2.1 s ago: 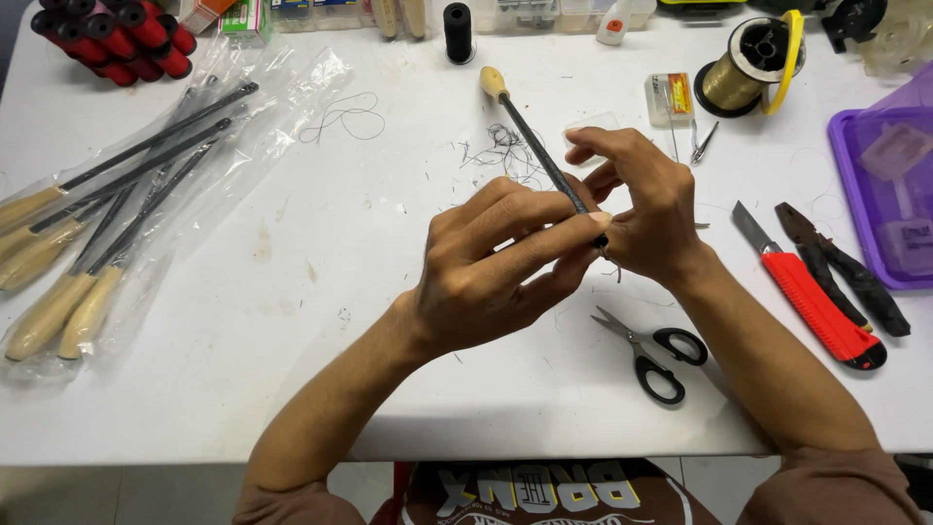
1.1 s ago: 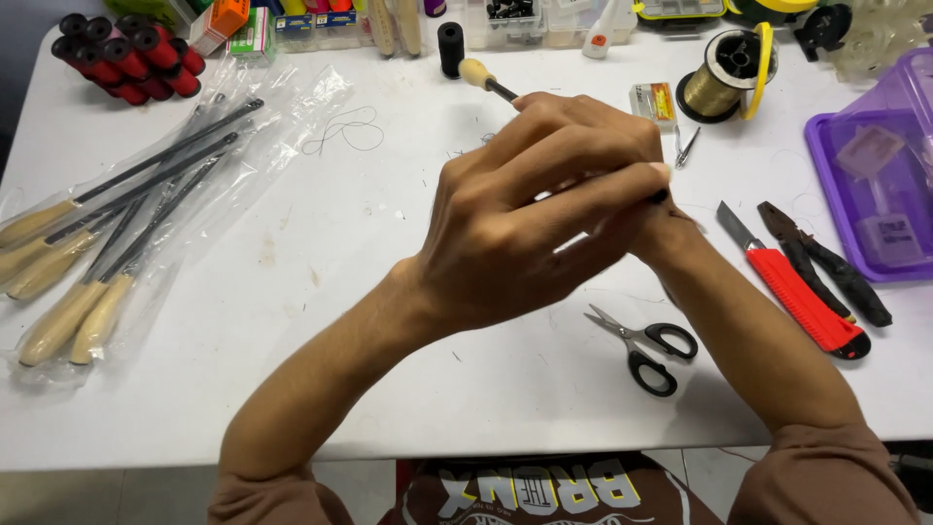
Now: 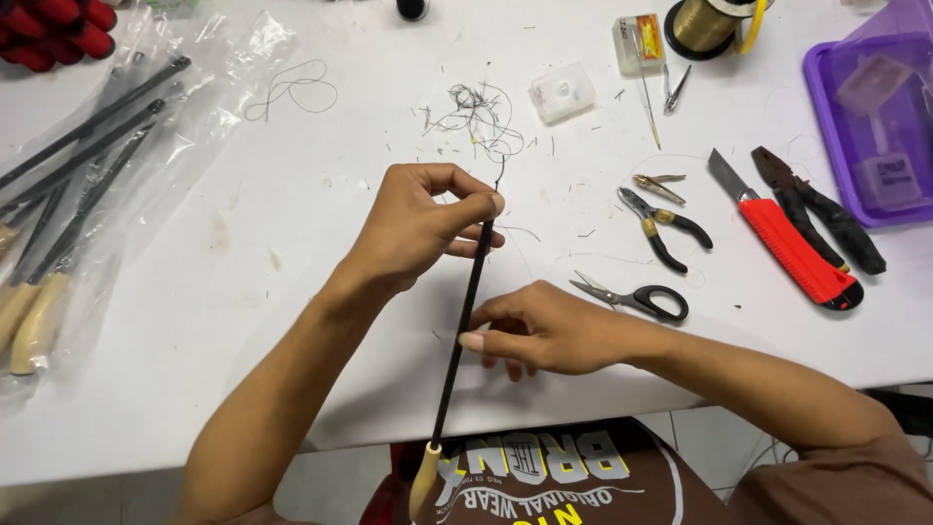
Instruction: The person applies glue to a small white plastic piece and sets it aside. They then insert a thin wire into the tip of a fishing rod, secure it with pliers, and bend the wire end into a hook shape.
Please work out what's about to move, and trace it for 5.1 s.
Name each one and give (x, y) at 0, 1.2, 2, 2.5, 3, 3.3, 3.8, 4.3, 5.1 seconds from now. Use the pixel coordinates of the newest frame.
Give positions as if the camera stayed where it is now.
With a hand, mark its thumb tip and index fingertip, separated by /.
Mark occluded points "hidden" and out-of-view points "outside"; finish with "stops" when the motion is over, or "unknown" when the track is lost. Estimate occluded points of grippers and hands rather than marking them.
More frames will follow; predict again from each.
black fishing rod with wooden handle: (459, 343) (445, 343) (442, 347) (441, 339) (442, 345) (442, 348) (443, 347) (413, 321) (413, 321)
silver nail clipper: (675, 90) (675, 90) (673, 89) (682, 87) (591, 138) (561, 157) (532, 161) (494, 129) (469, 144)
left hand: (503, 208)/(502, 203) (470, 211)/(460, 226) (473, 218)/(461, 232) (479, 230)/(469, 240) (488, 253)/(482, 254) (490, 257)/(486, 252) (489, 256)/(495, 250) (425, 200)/(435, 194) (424, 201)/(435, 192)
right hand: (475, 341)/(464, 345) (846, 436)/(835, 398) (673, 81)/(688, 75) (689, 98)/(687, 104) (604, 156)/(617, 157) (574, 188)/(594, 181) (551, 168)/(562, 178) (501, 146)/(512, 120) (475, 155)/(487, 133)

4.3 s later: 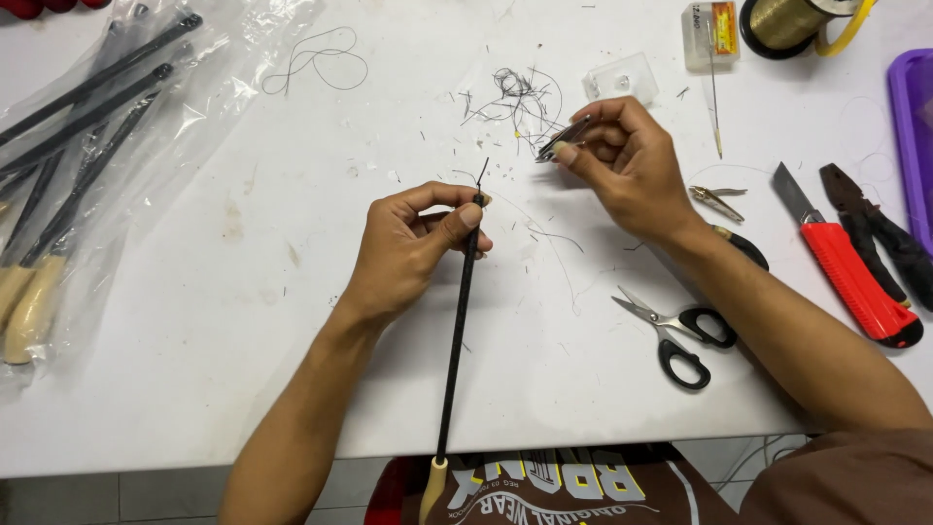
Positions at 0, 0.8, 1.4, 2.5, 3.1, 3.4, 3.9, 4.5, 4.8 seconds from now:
silver nail clipper: (564, 139) (532, 152) (537, 162) (538, 166) (644, 85) (672, 66) (664, 71) stops
right hand: (560, 153)/(574, 123) (528, 159)/(543, 135) (536, 170)/(552, 146) (537, 173)/(550, 153) (644, 85)/(676, 74) (663, 65)/(699, 57) (651, 73)/(688, 64) stops

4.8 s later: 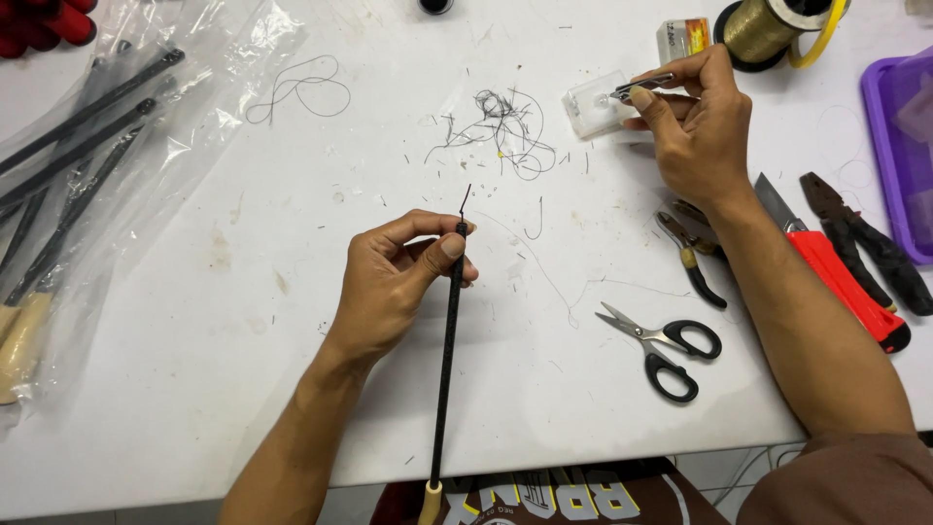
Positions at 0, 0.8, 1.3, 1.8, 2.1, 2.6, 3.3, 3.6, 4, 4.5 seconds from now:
black fishing rod with wooden handle: (446, 370) (447, 369) (450, 368) (450, 370) (451, 370) (471, 382) stops
silver nail clipper: (643, 86) (640, 86) (640, 87) (638, 88) (639, 87) (649, 152) (567, 300) stops
left hand: (460, 237)/(469, 229) (460, 236)/(469, 231) (461, 237)/(470, 232) (464, 238)/(473, 234) (465, 239)/(474, 235) (493, 272)/(508, 259) (503, 291)/(514, 274) stops
right hand: (634, 87)/(665, 78) (630, 93)/(656, 82) (630, 94)/(654, 83) (628, 95)/(652, 85) (630, 93)/(654, 83) (646, 168)/(697, 137) (583, 319)/(603, 296) (584, 317)/(605, 295) (589, 316)/(606, 298) (588, 312)/(603, 291)

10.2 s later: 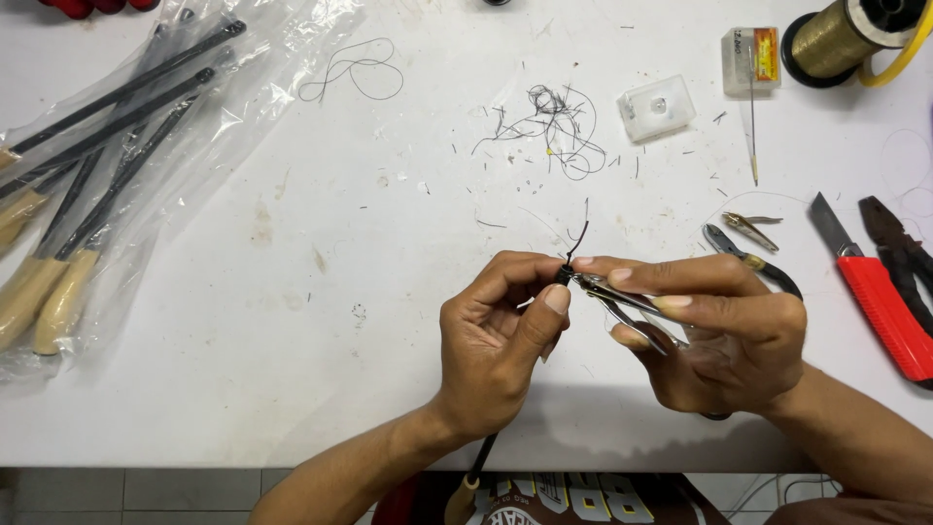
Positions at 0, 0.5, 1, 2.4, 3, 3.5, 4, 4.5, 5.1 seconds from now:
silver nail clipper: (622, 299) (621, 299) (622, 300) (622, 299) (621, 299) (621, 299) (621, 298) (627, 298) (739, 295)
right hand: (632, 334)/(671, 303) (629, 330)/(665, 303) (634, 326)/(666, 300) (632, 325)/(663, 302) (629, 325)/(664, 302) (630, 326)/(663, 300) (628, 328)/(665, 301) (631, 336)/(672, 295) (720, 324)/(791, 282)

